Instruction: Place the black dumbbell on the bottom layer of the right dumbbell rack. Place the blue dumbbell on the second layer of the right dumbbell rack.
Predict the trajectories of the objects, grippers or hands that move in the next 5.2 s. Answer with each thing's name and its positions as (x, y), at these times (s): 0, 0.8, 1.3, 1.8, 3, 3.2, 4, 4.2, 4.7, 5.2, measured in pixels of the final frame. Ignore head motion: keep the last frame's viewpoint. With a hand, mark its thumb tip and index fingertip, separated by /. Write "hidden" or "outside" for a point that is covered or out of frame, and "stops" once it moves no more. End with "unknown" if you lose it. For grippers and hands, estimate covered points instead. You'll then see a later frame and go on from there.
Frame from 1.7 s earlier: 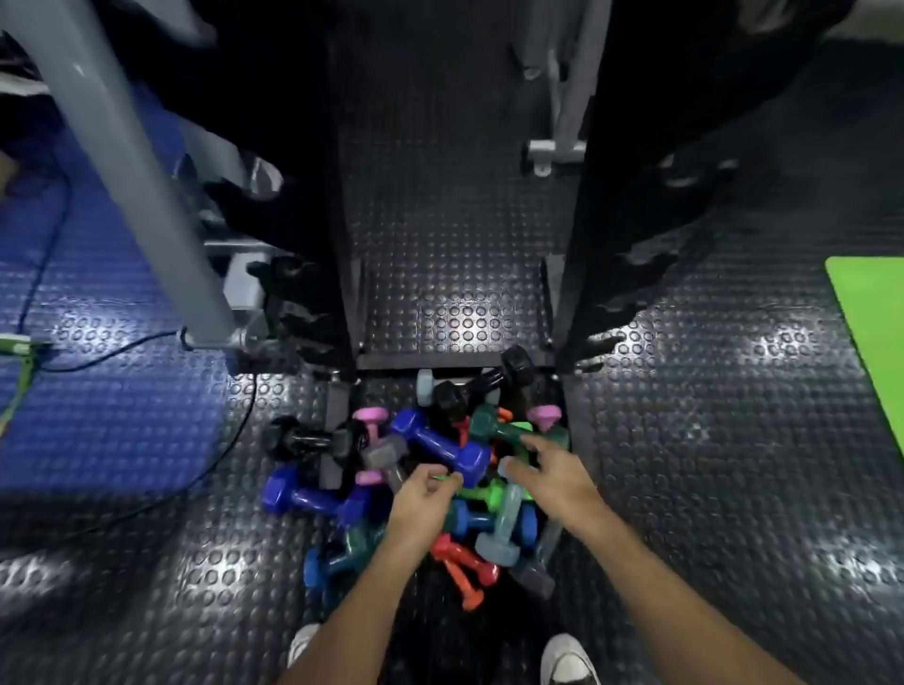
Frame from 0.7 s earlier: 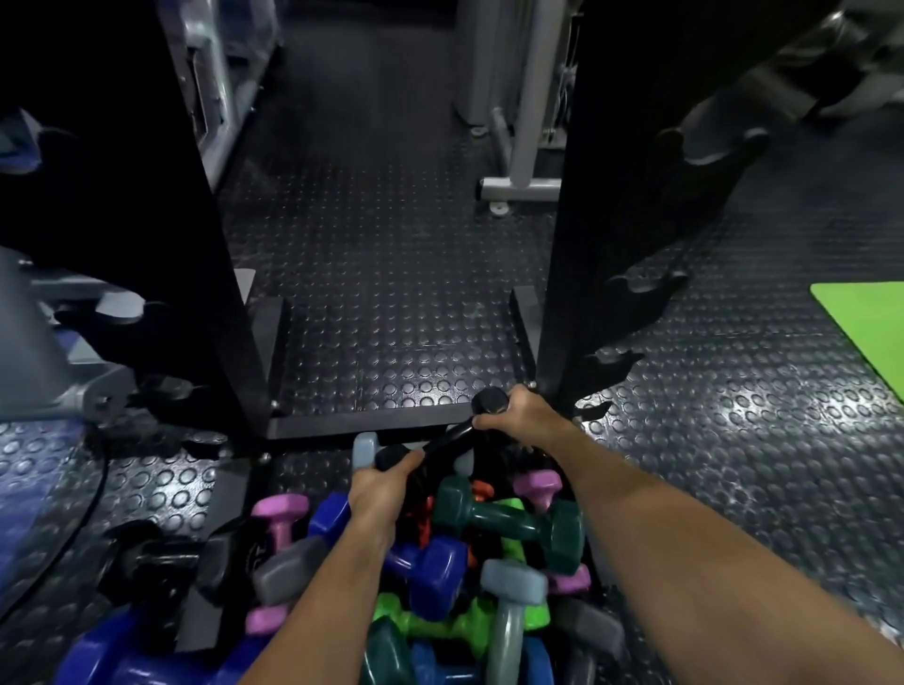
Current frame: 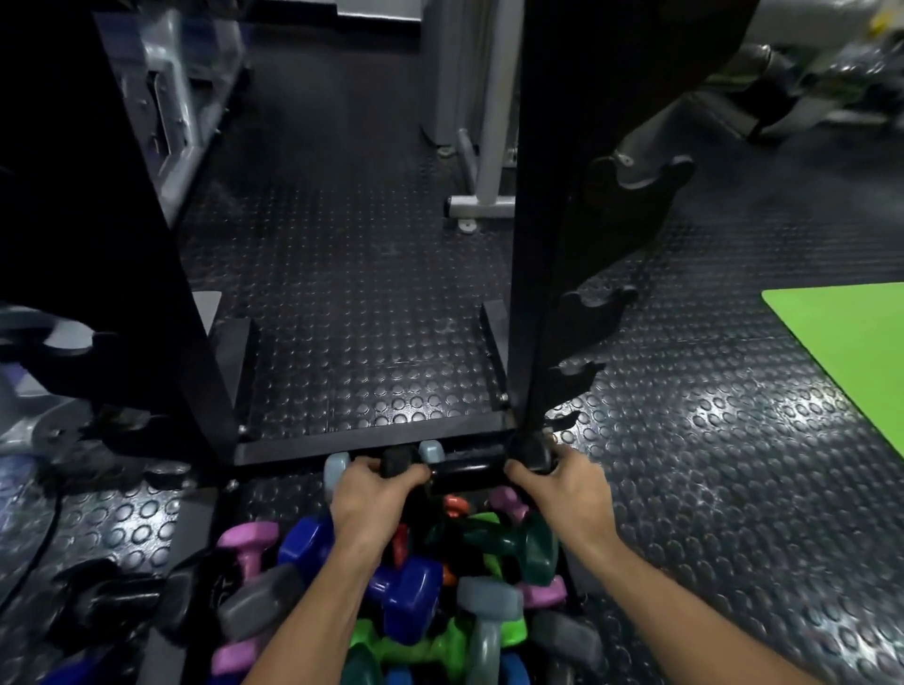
black dumbbell: (469, 465) (573, 478) (559, 454) (611, 441) (572, 409) (569, 412) (567, 423) stops
royal blue dumbbell: (376, 578) (376, 578) (376, 578) (376, 578) (376, 578) (376, 578) (376, 578) (376, 578) (362, 577) (391, 551)
left hand: (429, 466)/(403, 470) (546, 421)/(540, 447) (536, 438)/(493, 437) (581, 458)/(565, 461) (556, 413)/(581, 426) (548, 404)/(563, 431) (432, 468)/(429, 476) (390, 489)/(387, 487) (338, 552)/(301, 548) (365, 505)/(337, 521)
right hand: (507, 462)/(533, 469) (614, 468)/(620, 473) (584, 470)/(611, 459) (636, 423)/(662, 394) (568, 321)/(561, 333) (569, 326)/(571, 327) (556, 488)/(548, 487) (472, 545)/(470, 534) (420, 651)/(390, 564) (445, 642)/(418, 564)

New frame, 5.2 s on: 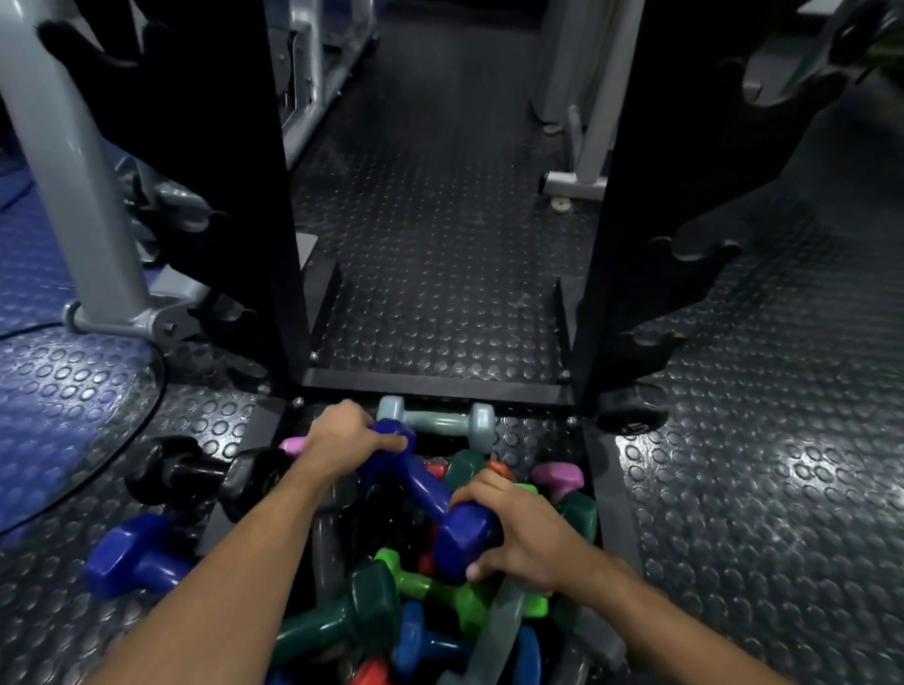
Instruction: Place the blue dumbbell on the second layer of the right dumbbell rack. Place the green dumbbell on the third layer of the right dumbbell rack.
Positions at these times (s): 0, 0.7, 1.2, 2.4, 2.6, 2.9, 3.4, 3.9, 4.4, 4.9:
royal blue dumbbell: (425, 487) (548, 415) (733, 392) (699, 314) (682, 321) (665, 350) stops
dark green dumbbell: (520, 491) (520, 491) (520, 491) (520, 491) (520, 491) (520, 491) (520, 491) (519, 510) (529, 507) (672, 452)
left hand: (409, 442)/(381, 450) (515, 402)/(495, 420) (642, 412)/(634, 432) (645, 341)/(753, 374) (643, 355)/(740, 379) (612, 371)/(683, 398) (509, 378)/(503, 392) (492, 450)/(466, 461) (500, 466)/(469, 482) (628, 441)/(591, 440)
right hand: (462, 583)/(449, 505) (623, 365)/(604, 341) (778, 327)/(791, 311) (715, 199)/(681, 224) (733, 171)/(686, 218) (709, 180)/(672, 200) (679, 403)/(670, 397) (565, 505)/(578, 514) (548, 539)/(578, 517) (716, 442)/(750, 434)

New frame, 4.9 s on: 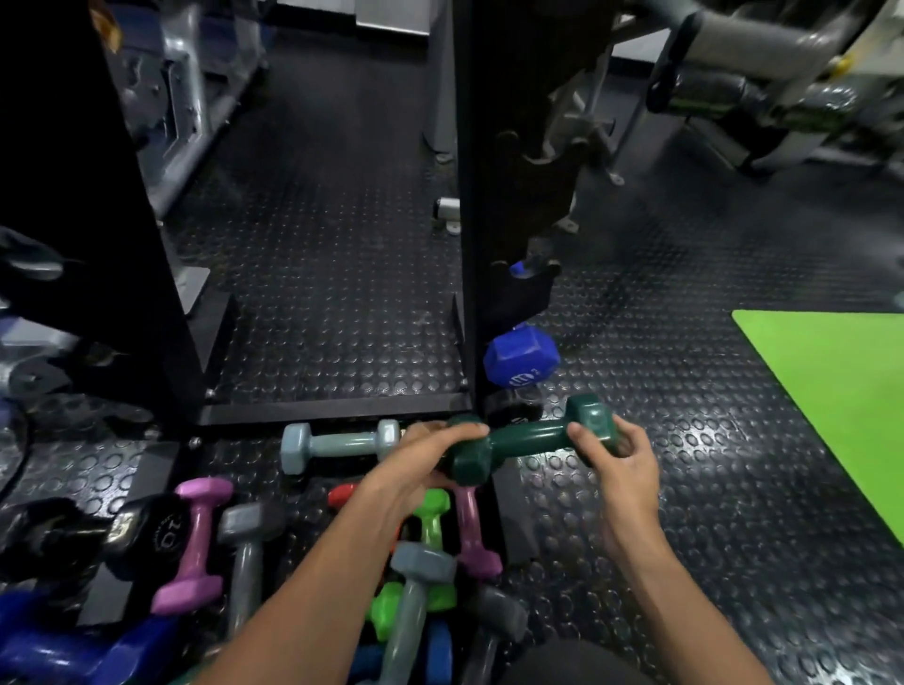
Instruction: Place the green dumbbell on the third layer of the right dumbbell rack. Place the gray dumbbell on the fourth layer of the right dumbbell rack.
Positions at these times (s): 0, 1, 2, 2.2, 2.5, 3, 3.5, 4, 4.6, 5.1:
dark green dumbbell: (531, 438) (599, 236) (534, 272) stops
dark gray dumbbell: (484, 648) (484, 648) (484, 648) (484, 648) (484, 648) (484, 648) outside outside outside outside
left hand: (498, 434)/(477, 438) (577, 274)/(612, 299) (470, 291)/(542, 315) (444, 301)/(498, 330) (435, 343)/(462, 374) (442, 482)/(431, 494) (482, 497)/(474, 507) (474, 497)/(466, 504) (494, 504)/(485, 515) (455, 433)/(474, 471)
right hand: (566, 425)/(595, 414) (586, 213)/(578, 236) (565, 185)/(547, 188) (584, 201)/(564, 210) (593, 333)/(580, 337) (492, 591)/(508, 596) (466, 640)/(484, 591) (483, 634)/(504, 609) (499, 638)/(524, 607) (563, 529)/(595, 515)

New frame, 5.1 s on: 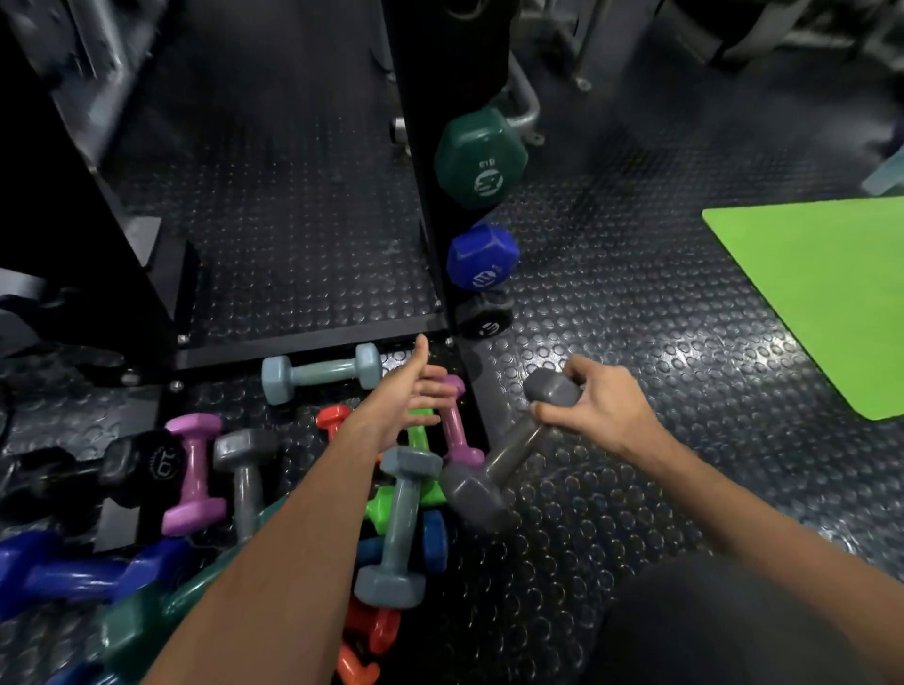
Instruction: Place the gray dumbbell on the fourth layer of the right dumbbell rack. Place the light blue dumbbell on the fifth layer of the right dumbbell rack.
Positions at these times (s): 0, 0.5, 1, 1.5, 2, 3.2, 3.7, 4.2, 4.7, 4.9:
dark gray dumbbell: (514, 448) (547, 317) (605, 209) outside outside outside outside outside stops
left hand: (425, 336)/(449, 374) (492, 312)/(508, 354) (553, 257)/(558, 275) (616, 101)/(617, 160) outside/(557, 28) outside/(505, 67) (464, 24)/(453, 64) (322, 290)/(320, 298) (283, 356)/(263, 366) (287, 367)/(263, 370)
right hand: (533, 410)/(562, 395) (572, 303)/(613, 307) (616, 191)/(646, 219) (674, 15)/outside outside outside outside (532, 284)/(526, 285) (376, 363)/(375, 372) (348, 368)/(372, 367)

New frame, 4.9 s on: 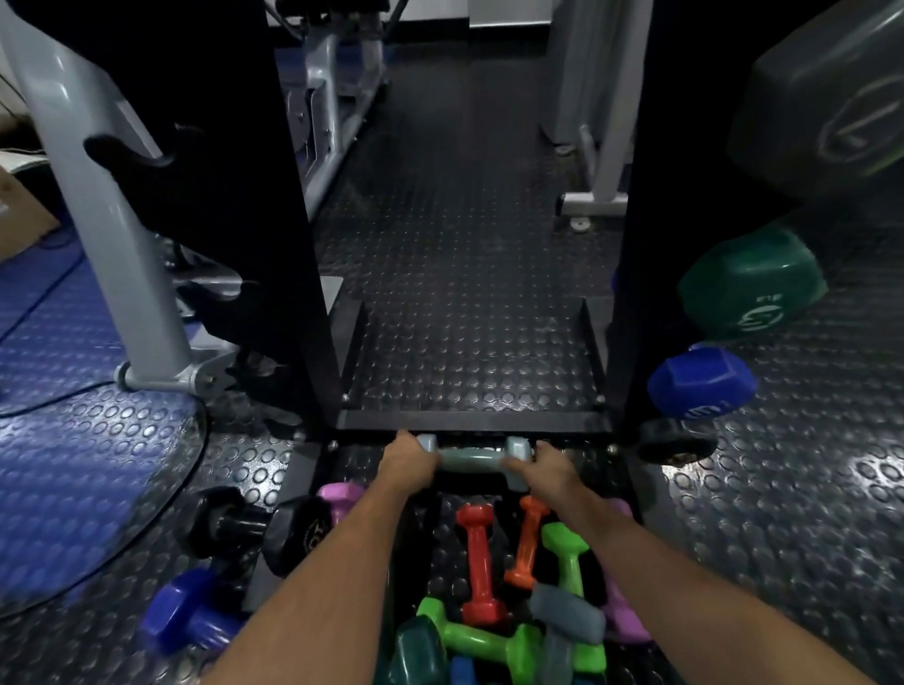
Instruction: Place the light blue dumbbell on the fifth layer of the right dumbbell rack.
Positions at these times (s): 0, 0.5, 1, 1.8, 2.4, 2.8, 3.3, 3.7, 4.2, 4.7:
light blue dumbbell: (473, 459) (484, 460) (517, 462) outside hidden outside outside outside outside outside
left hand: (438, 452)/(413, 447) (445, 462)/(433, 461) (471, 461)/(448, 458) (855, 425)/(737, 317) unknown
right hand: (497, 463)/(520, 462) (516, 466)/(529, 465) (563, 459)/(574, 466) outside outside outside outside outside outside outside

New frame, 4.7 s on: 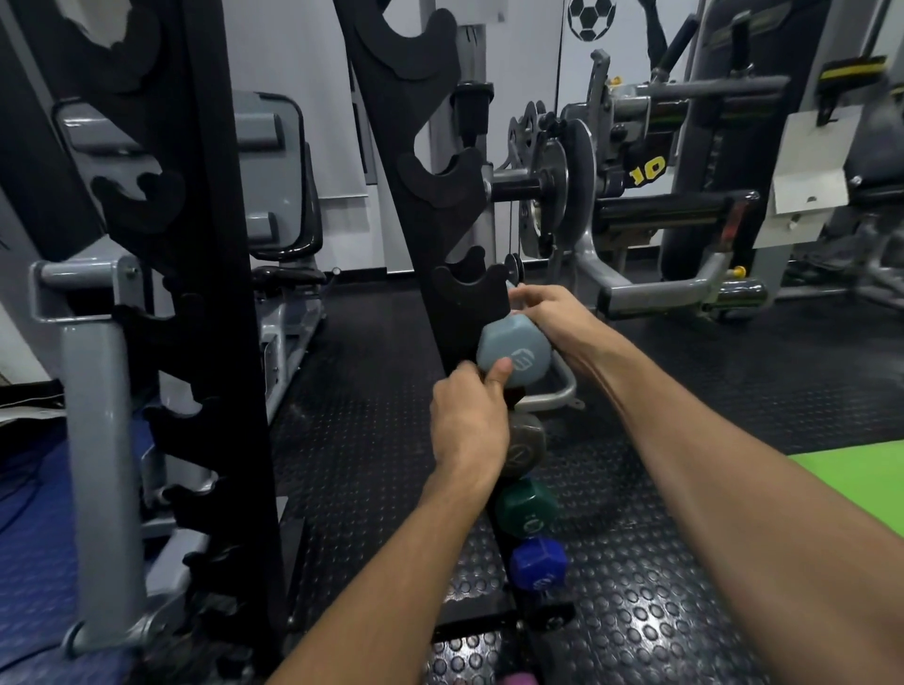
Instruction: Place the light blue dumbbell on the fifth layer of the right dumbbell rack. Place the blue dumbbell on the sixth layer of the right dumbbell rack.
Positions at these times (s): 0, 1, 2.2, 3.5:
light blue dumbbell: (513, 349) (496, 364) hidden (523, 345)
left hand: (501, 354)/(486, 381) (506, 388)/(458, 376) outside outside
right hand: (513, 321)/(500, 303) (494, 330)/(482, 326) (376, 674)/(388, 677) outside

